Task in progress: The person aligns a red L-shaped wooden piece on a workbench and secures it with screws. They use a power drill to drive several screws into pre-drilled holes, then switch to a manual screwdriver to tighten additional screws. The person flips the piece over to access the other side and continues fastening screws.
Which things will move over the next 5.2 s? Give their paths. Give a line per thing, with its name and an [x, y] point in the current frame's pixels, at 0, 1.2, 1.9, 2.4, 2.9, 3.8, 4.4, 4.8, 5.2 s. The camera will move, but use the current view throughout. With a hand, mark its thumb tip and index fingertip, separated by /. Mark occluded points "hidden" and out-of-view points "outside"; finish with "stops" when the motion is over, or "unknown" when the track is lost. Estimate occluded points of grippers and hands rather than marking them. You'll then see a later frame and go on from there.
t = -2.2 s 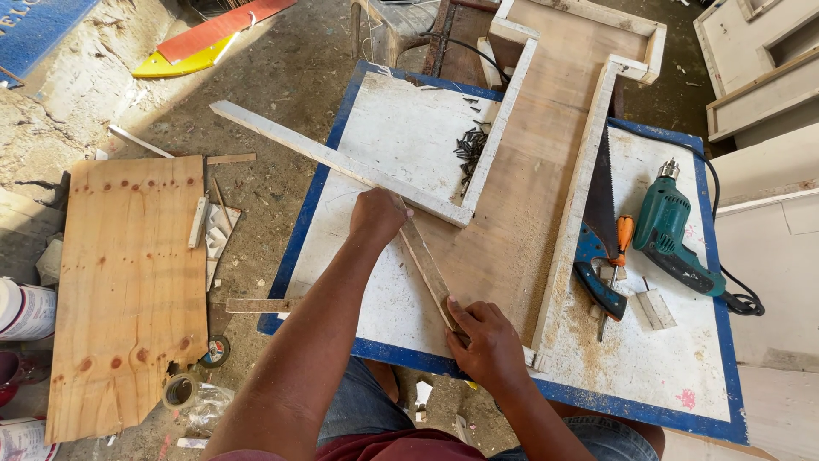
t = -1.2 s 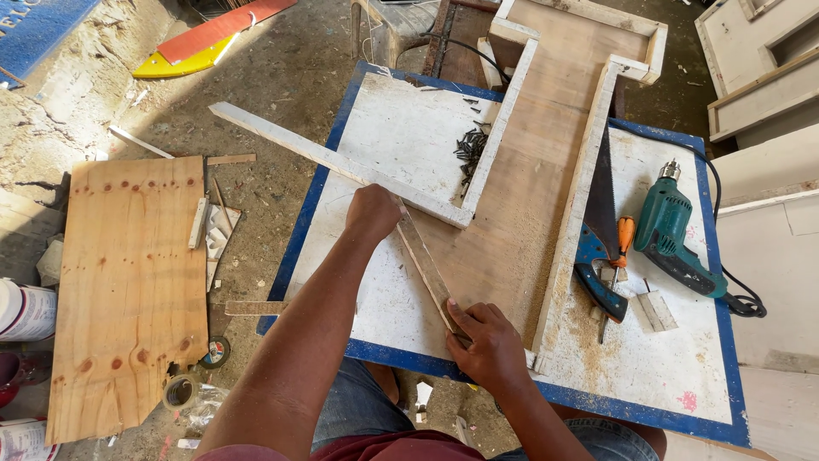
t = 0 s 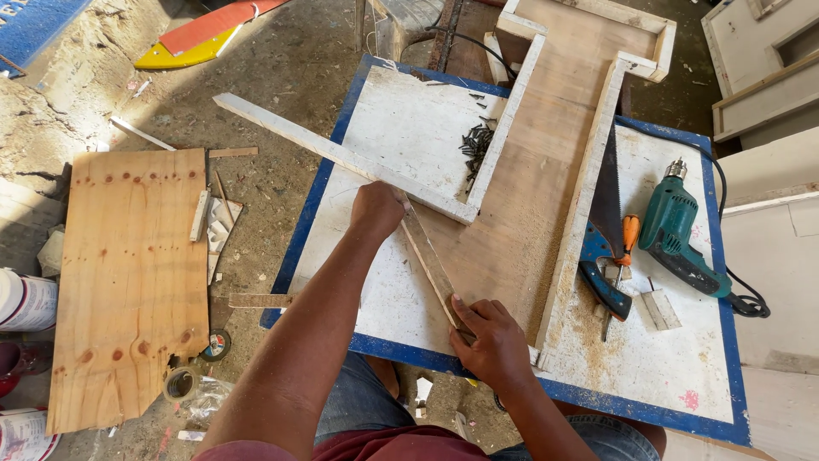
long white pointed wooden strip: [344, 158] [344, 158] [344, 158] [344, 154] [407, 57] [398, 115] stops
left hand: [403, 209]/[409, 208] [401, 211]/[408, 209] [403, 206]/[400, 189] [427, 205]/[458, 204] [405, 165]/[389, 163] [426, 286]/[444, 286] [433, 298]/[449, 283] [443, 311]/[449, 293] [465, 338]/[461, 305]
right hand: [452, 330]/[453, 296] [452, 331]/[453, 298] [452, 328]/[453, 296] [452, 329]/[454, 298] [452, 328]/[454, 298] [452, 329]/[448, 299] [525, 346]/[556, 315] [540, 337]/[568, 318] [539, 334]/[562, 322]

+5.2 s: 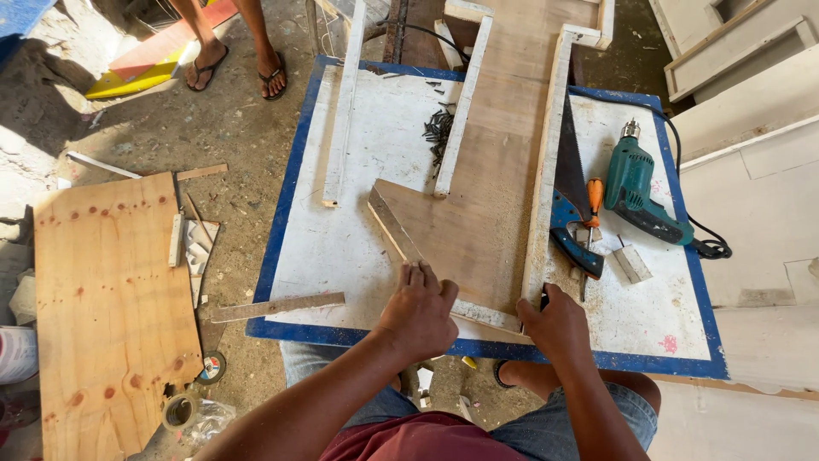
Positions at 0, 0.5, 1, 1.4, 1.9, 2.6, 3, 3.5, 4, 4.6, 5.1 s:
red L-shaped wooden panel: [499, 143] [500, 143] [501, 136] [504, 125] [513, 77] [422, 73] [381, 124] [407, 139] [434, 149] [434, 152] [427, 146]
short mitred wooden strip: [403, 246] [403, 245] [404, 245] [399, 228] [386, 168] [432, 240] [451, 271] [493, 279] [504, 288] hidden hidden
left hand: [450, 315]/[442, 284] [443, 310]/[447, 289] [465, 308]/[453, 271] [429, 263]/[430, 263] [426, 215]/[418, 198] [433, 234]/[416, 245] [430, 275]/[432, 279] [479, 290]/[466, 322] [486, 291]/[476, 323] [403, 254]/[403, 238] [329, 164]/[314, 156]
right hand: [521, 301]/[542, 287] [518, 301]/[539, 289] [528, 293]/[544, 288] [563, 236]/[555, 247] [455, 206]/[443, 215] [439, 201]/[418, 202] [453, 227]/[466, 245] [491, 247]/[491, 240] [509, 250]/[512, 253] stops

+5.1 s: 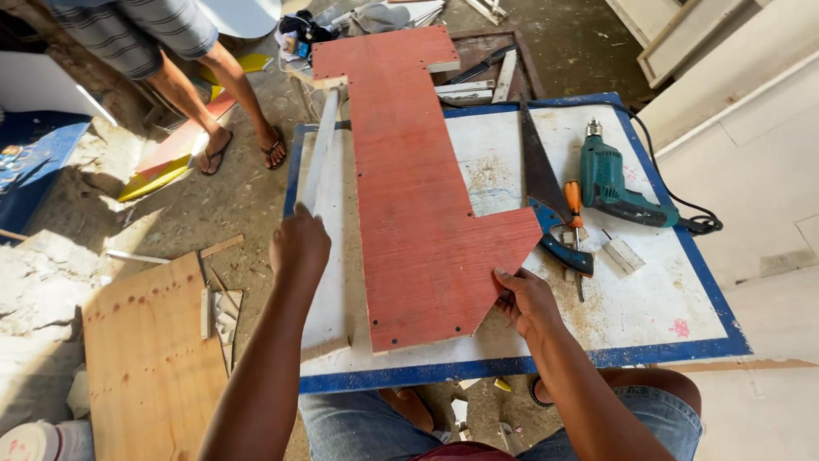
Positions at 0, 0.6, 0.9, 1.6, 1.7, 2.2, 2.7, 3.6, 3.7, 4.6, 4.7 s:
red L-shaped wooden panel: [407, 186] [408, 189] [410, 190] [410, 202] stops
long white pointed wooden strip: [319, 154] [310, 207] [325, 220] stops
short mitred wooden strip: hidden hidden hidden [494, 292] [500, 287] [531, 262] [520, 270] [502, 285] [501, 285] [495, 294] [494, 294]
left hand: [316, 221]/[303, 216] [284, 308]/[307, 315] [381, 321]/[362, 298] [456, 338]/[459, 322] [457, 337]/[460, 321] [461, 340]/[457, 312] [459, 345]/[456, 314] [452, 351]/[446, 312] stops
right hand: [494, 269]/[500, 273] [497, 274]/[497, 271] [493, 270]/[496, 272] [484, 285]/[491, 292] [489, 287]/[497, 291] [529, 272]/[548, 228] [531, 263]/[527, 217] [532, 250]/[528, 235] [534, 245]/[525, 235] [520, 254]/[528, 236] [520, 253]/[527, 236]

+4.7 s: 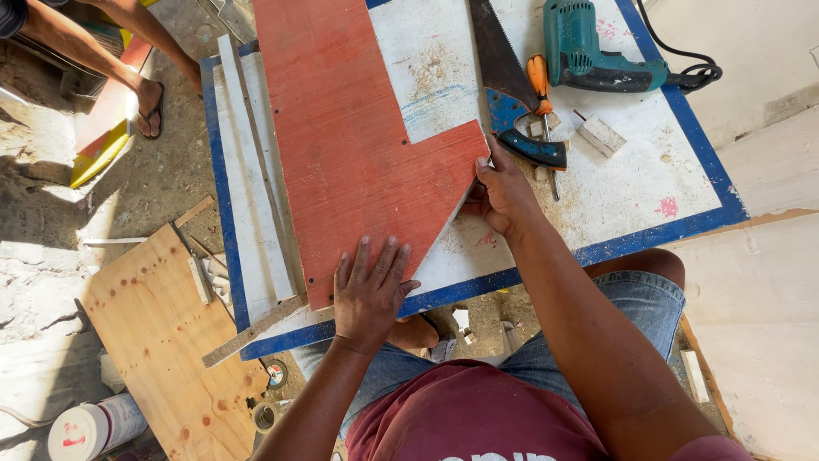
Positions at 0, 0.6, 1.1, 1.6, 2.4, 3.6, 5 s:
right hand: [479, 157]/[487, 134] [482, 153]/[488, 134] [480, 151]/[486, 133] [483, 153]/[483, 135] [478, 154]/[487, 130] [486, 160]/[493, 143] [389, 167]/[404, 140]

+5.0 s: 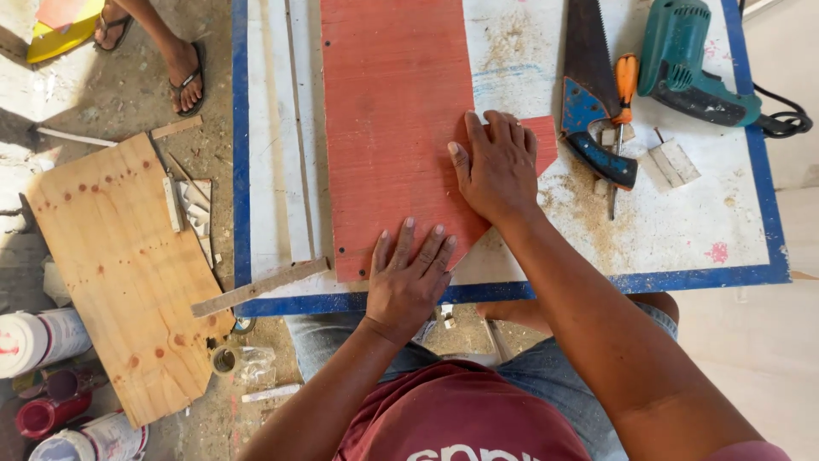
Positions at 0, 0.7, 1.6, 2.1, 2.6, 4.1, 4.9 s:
orange-handled screwdriver: [622, 120] [622, 120] [619, 125] [669, 176] [535, 289] [521, 275] [596, 222]
left hand: [450, 267]/[455, 239] [462, 219]/[450, 215] [490, 224]/[492, 188] [487, 226]/[491, 185] [492, 242]/[492, 187] [492, 242]/[492, 187] [486, 216]/[492, 188]
right hand: [452, 143]/[471, 116] [488, 127]/[495, 100] [603, 201]/[636, 161] [651, 281]/[645, 247] [551, 291]/[537, 283] [528, 280]/[520, 270] [601, 237]/[601, 212]

